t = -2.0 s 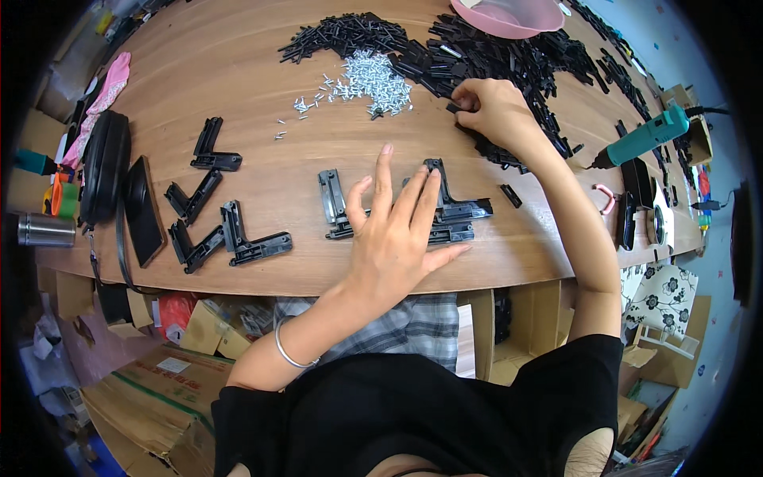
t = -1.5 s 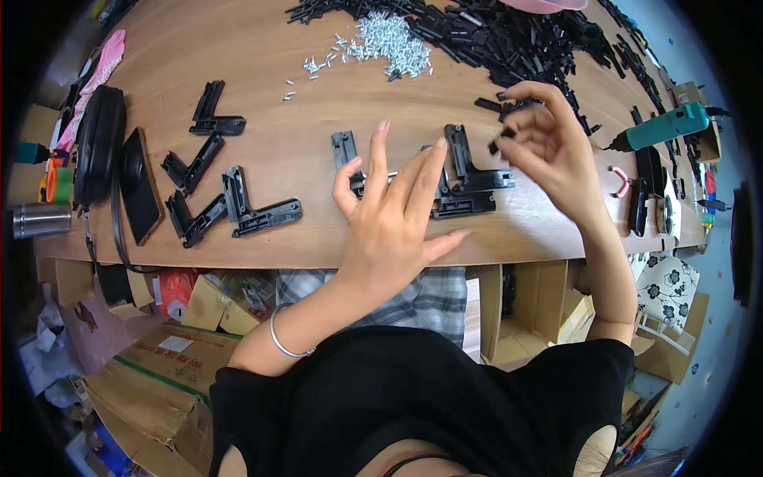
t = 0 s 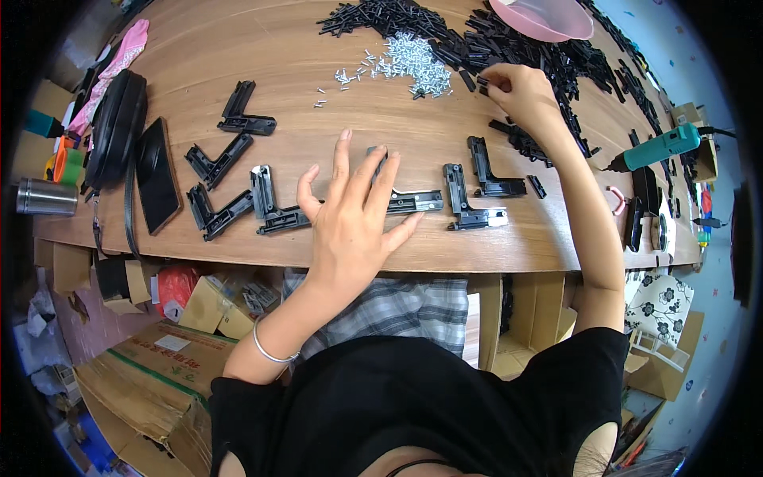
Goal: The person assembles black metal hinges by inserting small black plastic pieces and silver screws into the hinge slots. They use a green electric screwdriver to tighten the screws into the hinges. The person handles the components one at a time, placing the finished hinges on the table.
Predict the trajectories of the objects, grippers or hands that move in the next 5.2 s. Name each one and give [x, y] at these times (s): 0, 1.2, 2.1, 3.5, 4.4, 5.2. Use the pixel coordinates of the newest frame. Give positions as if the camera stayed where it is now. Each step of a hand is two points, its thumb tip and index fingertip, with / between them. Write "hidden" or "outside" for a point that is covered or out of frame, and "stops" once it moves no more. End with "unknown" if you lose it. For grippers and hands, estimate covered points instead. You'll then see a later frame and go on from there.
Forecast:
black L-shaped hinge: [272, 212] [272, 212] [272, 212] [287, 216] [305, 213] [305, 213]
black L-shaped hinge: [241, 118] [241, 118] [241, 118] [241, 118] [241, 118] [293, 123]
small black plastic piece: [483, 81] [430, 159] hidden hidden hidden hidden
left hand: [413, 218]/[391, 157] [419, 223]/[377, 159] [409, 224]/[375, 167] [308, 226]/[287, 171] [279, 178]/[262, 135] [287, 139]/[286, 119]
right hand: [489, 87]/[487, 72] [447, 161]/[439, 140] [446, 215]/[431, 182] [329, 225]/[317, 215] [521, 67]/[526, 60] [513, 71]/[513, 59]

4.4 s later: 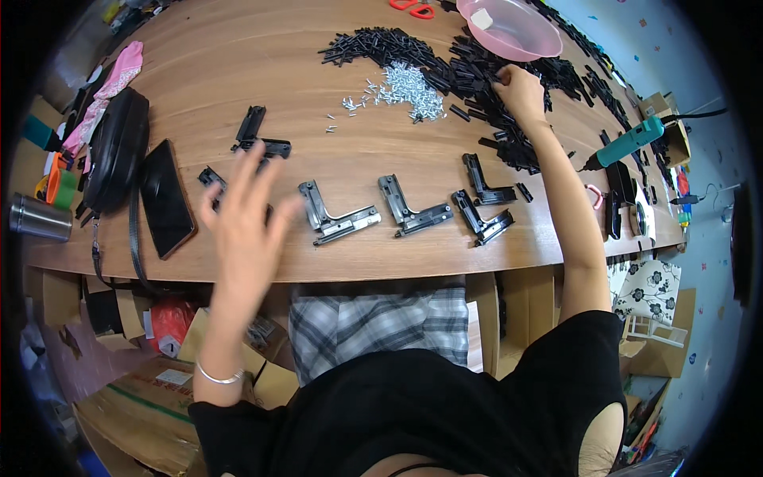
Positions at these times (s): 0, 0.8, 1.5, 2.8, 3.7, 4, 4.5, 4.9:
black L-shaped hinge: [255, 141] [300, 149] [309, 162] [311, 153] stops
black L-shaped hinge: [218, 185] [218, 185] hidden [243, 183] [245, 182] [247, 181] stops
small black plastic piece: hidden [490, 81] [317, 166] hidden hidden hidden hidden hidden
small black plastic piece: hidden hidden hidden hidden hidden [446, 61] [296, 133] [257, 189]
left hand: [292, 201]/[274, 160] [294, 165]/[291, 146] [313, 181]/[293, 124] [252, 186]/[234, 144] [254, 183]/[237, 146] [256, 182]/[239, 143] [262, 197]/[234, 138] [267, 195]/[241, 140]
right hand: [496, 86]/[499, 79] [489, 91]/[488, 80] [338, 165]/[330, 155] [486, 70]/[482, 64] [468, 77]/[467, 66] [446, 65]/[448, 53] [316, 129]/[311, 121] [276, 185]/[266, 179]

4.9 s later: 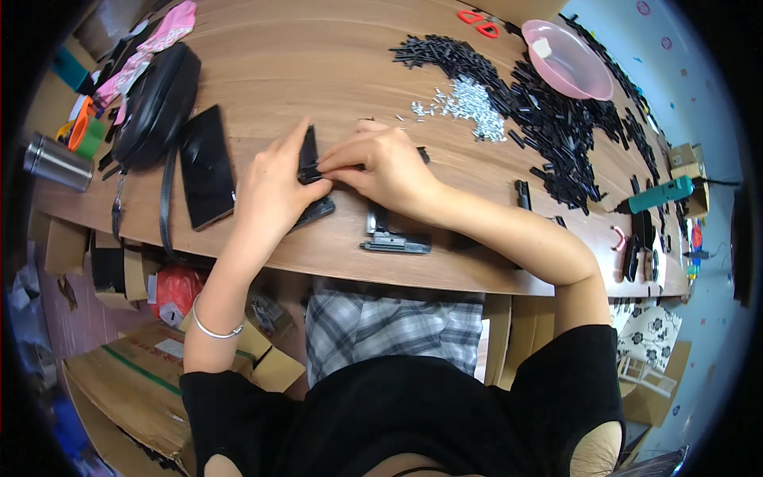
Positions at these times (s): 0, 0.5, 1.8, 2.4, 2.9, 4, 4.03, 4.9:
black L-shaped hinge: [306, 215] [294, 210] [307, 198] [307, 200] [293, 203] [285, 206] [286, 206] [297, 216]
small black plastic piece: hidden hidden hidden [501, 86] [334, 190] [298, 209] [298, 209] hidden
left hand: [322, 182]/[305, 120] [307, 212]/[275, 155] [313, 217]/[287, 164] [313, 216]/[288, 164] [312, 223]/[282, 159] [306, 221]/[292, 170] [306, 221]/[294, 169] [289, 149]/[281, 125]
right hand: [336, 175]/[326, 166] [504, 94]/[493, 80] [521, 82]/[524, 74] [505, 87]/[508, 86] [358, 179]/[347, 164] [334, 222]/[307, 211] [338, 223]/[307, 212] [346, 232]/[310, 221]

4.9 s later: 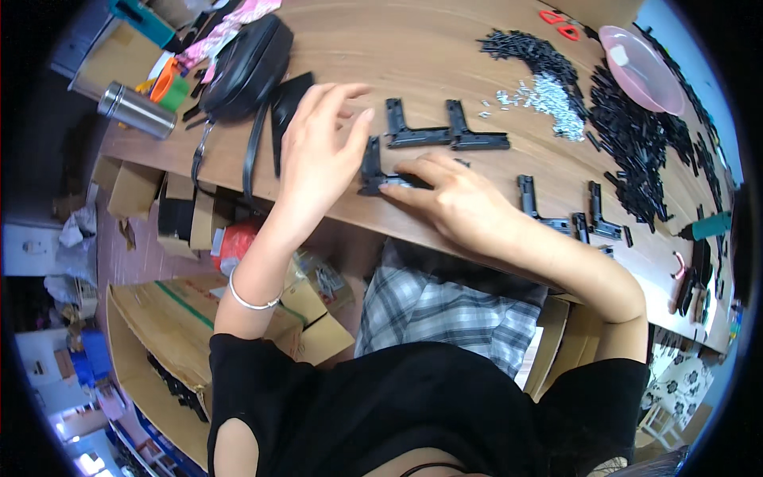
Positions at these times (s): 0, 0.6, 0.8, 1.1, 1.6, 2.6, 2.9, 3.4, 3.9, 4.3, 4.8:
green electric screwdriver: [708, 227] [714, 217] [718, 202] [705, 193] [703, 237] [682, 235] [676, 229] [690, 228] [698, 235] [688, 259] [680, 269]
black L-shaped hinge: [584, 236] [584, 236] [584, 236] [584, 236] [584, 236] [584, 236] [584, 236] [584, 236] [584, 236] [584, 236] [585, 253]
small silver screw: hidden hidden hidden [533, 98] [608, 225] hidden hidden hidden hidden hidden hidden
small silver screw: hidden hidden hidden hidden hidden hidden hidden hidden [576, 143] [601, 243] [613, 252]
left hand: [376, 118]/[370, 95] [501, 100]/[495, 92] [501, 89]/[496, 83] [535, 105]/[536, 95] [604, 229]/[605, 218] [596, 242]/[601, 187] [599, 241]/[602, 190] [576, 141]/[566, 103] [575, 150]/[568, 145] [596, 249]/[596, 237] [582, 267]/[590, 204]
right hand: [422, 204]/[390, 187] [693, 212]/[704, 211] [692, 196]/[709, 191] [676, 175]/[696, 152] [689, 216]/[676, 215] [639, 217]/[668, 199] [648, 206]/[666, 175] [695, 207]/[698, 183] [695, 213]/[704, 187] [683, 240]/[695, 200] [669, 246]/[683, 216]

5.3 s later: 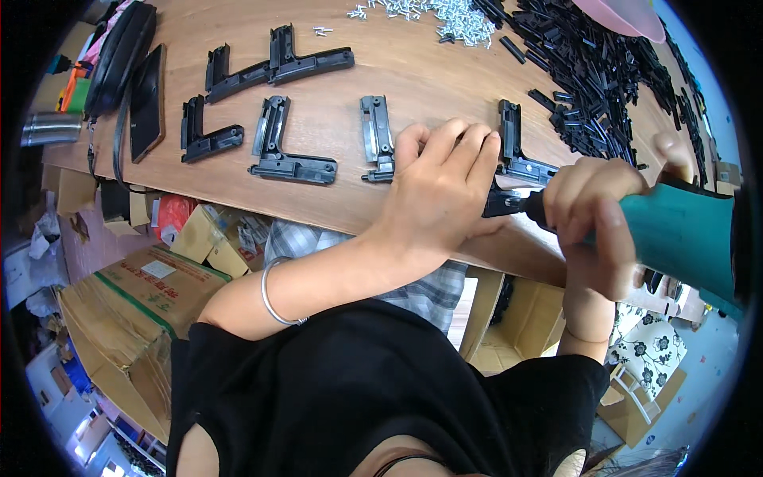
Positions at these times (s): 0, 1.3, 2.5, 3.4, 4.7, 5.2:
green electric screwdriver: [656, 229] [610, 114] [606, 103] [579, 14] [273, 40] [547, 27]
black L-shaped hinge: [279, 159] [279, 159] [279, 159] [279, 159] [296, 156] [303, 155]
left hand: [491, 221]/[494, 140] [417, 143]/[408, 124] [430, 155]/[412, 75] [353, 59]/[357, 40] [331, 172]/[304, 108] [367, 49]/[354, 35]
right hand: [623, 204]/[654, 139] [585, 42]/outside [594, 48]/outside unknown

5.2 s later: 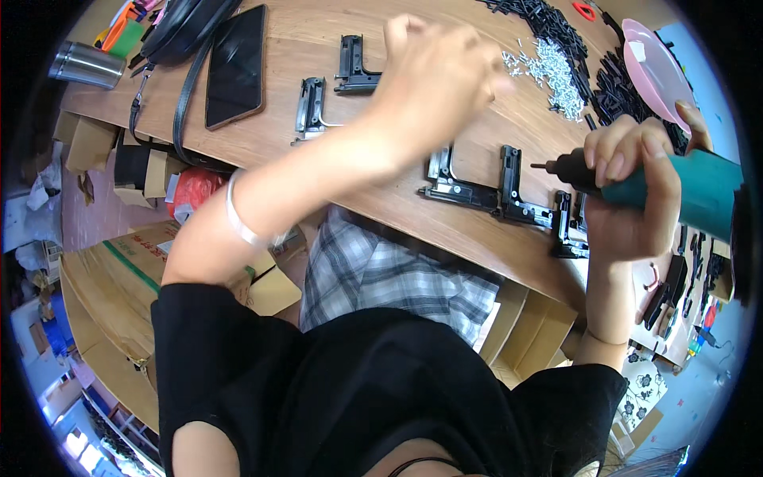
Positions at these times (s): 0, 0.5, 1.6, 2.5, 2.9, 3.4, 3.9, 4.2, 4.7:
green electric screwdriver: [668, 188] [679, 137] [594, 27] [652, 74] [657, 65] outside outside outside outside
black L-shaped hinge: [445, 83] [445, 83] [448, 89] [456, 94] [446, 90] [446, 90] [446, 90] [446, 90] hidden
black L-shaped hinge: [354, 76] [354, 76] [354, 76] [354, 76] [354, 76] [354, 76] [354, 76] [354, 76] [371, 80]
small silver screw: hidden hidden hidden hidden [487, 46] [415, 47] [357, 63] [355, 62] hidden
left hand: [498, 98]/[486, 78] [495, 59]/[487, 52] [467, 99]/[443, 34] [476, 86]/[459, 40] [487, 51]/[475, 44] [414, 53]/[404, 38] [378, 76]/[366, 55] [381, 89]/[363, 54] [386, 102]/[370, 39]
right hand: [656, 144]/[666, 79] [655, 98]/[658, 63] outside [624, 34]/[625, 6] unknown

